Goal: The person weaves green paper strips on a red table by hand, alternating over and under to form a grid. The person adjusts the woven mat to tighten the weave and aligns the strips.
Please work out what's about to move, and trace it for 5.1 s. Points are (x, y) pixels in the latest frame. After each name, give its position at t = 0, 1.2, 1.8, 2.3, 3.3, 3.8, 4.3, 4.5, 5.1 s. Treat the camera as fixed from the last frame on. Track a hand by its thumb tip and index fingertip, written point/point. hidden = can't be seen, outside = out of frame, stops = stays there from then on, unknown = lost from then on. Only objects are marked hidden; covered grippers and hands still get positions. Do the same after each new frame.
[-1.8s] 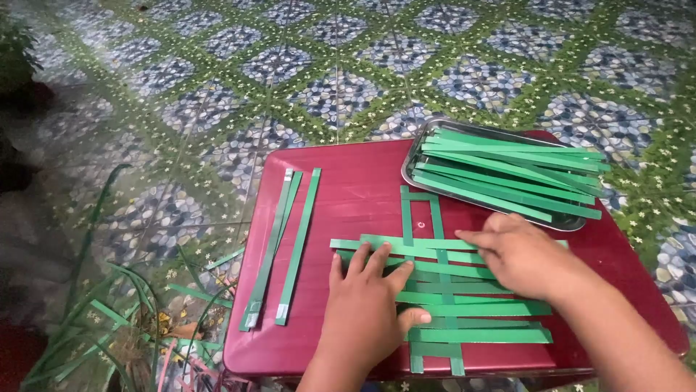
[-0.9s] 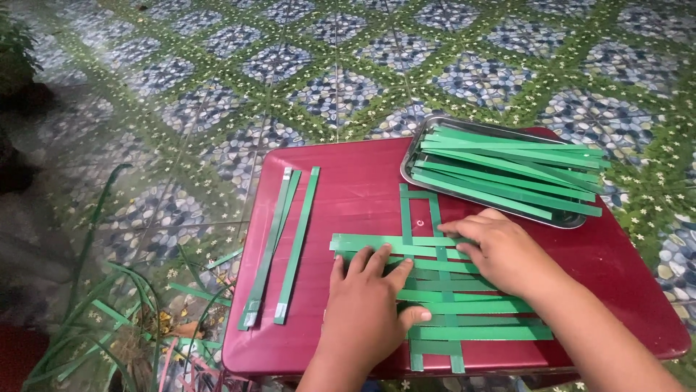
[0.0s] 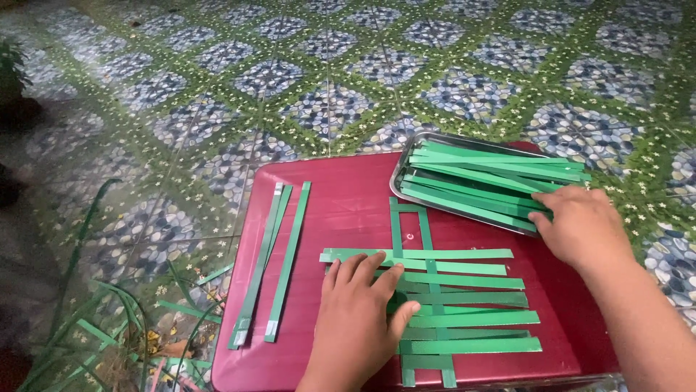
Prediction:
green paper strip: hidden (415, 255) (366, 238) (339, 240) (375, 239) (405, 247) stops
left hand: (416, 305)/(400, 268) (309, 244)/(323, 250) (265, 239)/(283, 241) (252, 231)/(275, 250) (287, 220)/(292, 232) (338, 240)/(326, 238) (336, 259)/(333, 238) (370, 267)/(355, 239) (439, 328)/(431, 292)
right hand: (533, 214)/(538, 197) (500, 262)/(497, 264) (495, 243)/(475, 228) (453, 277)/(444, 259) (434, 288)/(435, 238) (433, 289)/(434, 241) (432, 289)/(435, 246) (430, 290)/(431, 242) (551, 201)/(555, 186)

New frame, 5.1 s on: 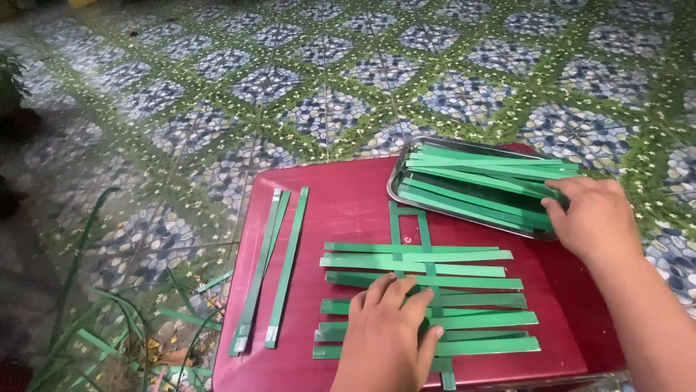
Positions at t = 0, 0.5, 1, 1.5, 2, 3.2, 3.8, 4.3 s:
green paper strip: hidden (491, 185) (470, 220) (435, 257) (496, 207) (413, 241) stops
left hand: (439, 330)/(430, 294) (433, 323)/(424, 292) (376, 276)/(373, 255) (328, 256)/(335, 268) (369, 276)/(378, 285) (415, 342)/(402, 297) stops
right hand: (548, 202)/(551, 187) (549, 205)/(541, 199) (559, 239)/(545, 236) (539, 254)/(520, 247) (604, 198)/(594, 196) (489, 230)/(485, 236) (501, 229)/(513, 231) (502, 237)/(498, 239)

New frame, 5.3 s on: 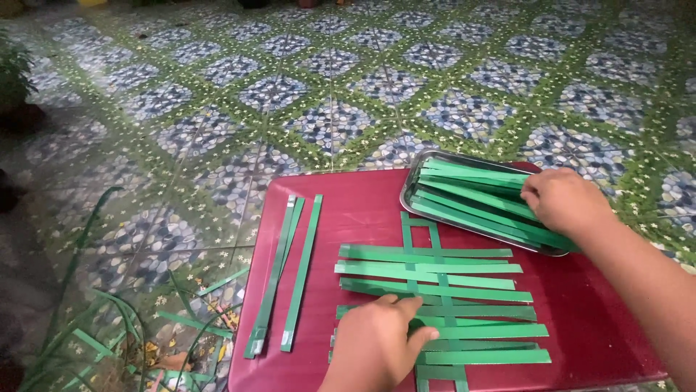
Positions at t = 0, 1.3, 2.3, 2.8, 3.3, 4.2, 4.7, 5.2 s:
dark green paper strip: (478, 187) (348, 236) (417, 243) (427, 244) stops
dark green paper strip: hidden hidden hidden hidden hidden (476, 177) (493, 171) (438, 291)
left hand: (434, 332)/(419, 300) (263, 225)/(274, 237) (339, 236)/(326, 235) (329, 253)/(338, 237) (330, 253)/(344, 240) (375, 266)/(389, 250) (375, 265)/(388, 252) (369, 259)/(373, 274)
right hand: (528, 194)/(531, 196) (534, 249)/(539, 243) (521, 244)/(517, 249) (508, 248)/(501, 248) (514, 249)/(505, 251) (522, 195)/(530, 195) (547, 196)/(548, 201) (501, 317)/(512, 331)

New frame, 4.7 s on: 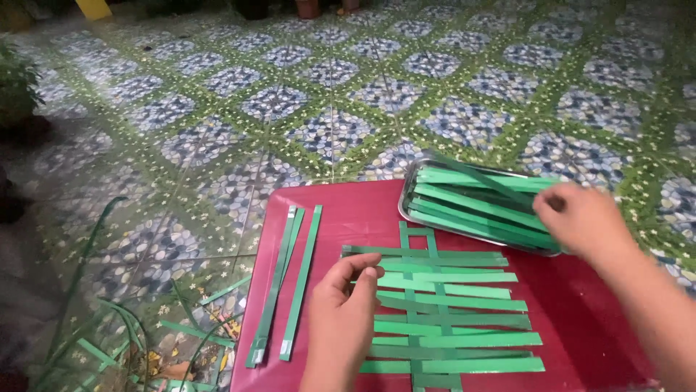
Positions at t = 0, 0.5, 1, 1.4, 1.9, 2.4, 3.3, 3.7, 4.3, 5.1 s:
dark green paper strip: (484, 180) (429, 294) (429, 266) (489, 239) (494, 239) (426, 245) (420, 245) stops
left hand: (369, 271)/(382, 259) (364, 265)/(368, 280) (330, 264)/(340, 269) (354, 277)/(356, 260) (423, 383)/(414, 310) (420, 383)/(411, 317) (419, 387)/(410, 317) (418, 387)/(409, 316) (420, 384)/(410, 320) (411, 340)/(398, 305)
right hand: (539, 204)/(539, 208) (494, 321)/(504, 336) (539, 264)/(527, 267) (590, 242)/(592, 230) (583, 228)/(587, 223) (508, 234)/(502, 235) (494, 246)/(494, 242) (494, 254)/(488, 247) (516, 234)/(511, 229) (490, 223)/(493, 219)

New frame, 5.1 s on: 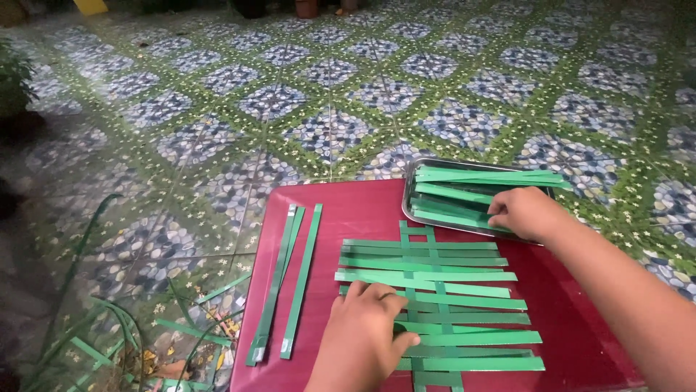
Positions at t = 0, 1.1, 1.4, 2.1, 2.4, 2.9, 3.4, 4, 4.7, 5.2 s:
green paper strip: (470, 209) (413, 299) (413, 302) (349, 226) (346, 229) (358, 227) (385, 236) (414, 239) stops
left hand: (416, 339)/(402, 304) (358, 281)/(358, 289) (356, 280)/(359, 295) (270, 229)/(273, 235) (273, 222)/(274, 226) (283, 210)/(292, 211) (316, 220)/(312, 240) (348, 232)/(323, 236) (464, 385)/(442, 329) outside/(431, 339)
right hand: (491, 223)/(494, 219) (471, 323)/(481, 332) (475, 326)/(483, 333) (504, 266)/(493, 258) (432, 296)/(430, 269) (424, 308)/(426, 285) (423, 309)/(425, 285) (423, 309)/(425, 286) (456, 283)/(452, 261) (522, 256)/(530, 241)

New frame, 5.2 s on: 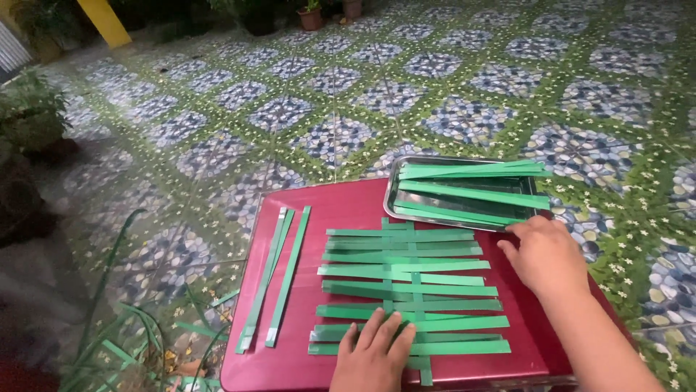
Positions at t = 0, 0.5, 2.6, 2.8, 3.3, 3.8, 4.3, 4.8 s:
metal tray of green strips: (462, 194) (471, 200) outside outside outside outside hidden hidden
left hand: (414, 378)/(412, 327) (397, 359)/(400, 327) outside/(392, 327) (432, 390)/(399, 330) outside/(427, 335) (446, 388)/(434, 346) (441, 382)/(426, 339) (441, 391)/(427, 341)
right hand: (502, 244)/(511, 230) (501, 242)/(518, 250) outside outside unknown

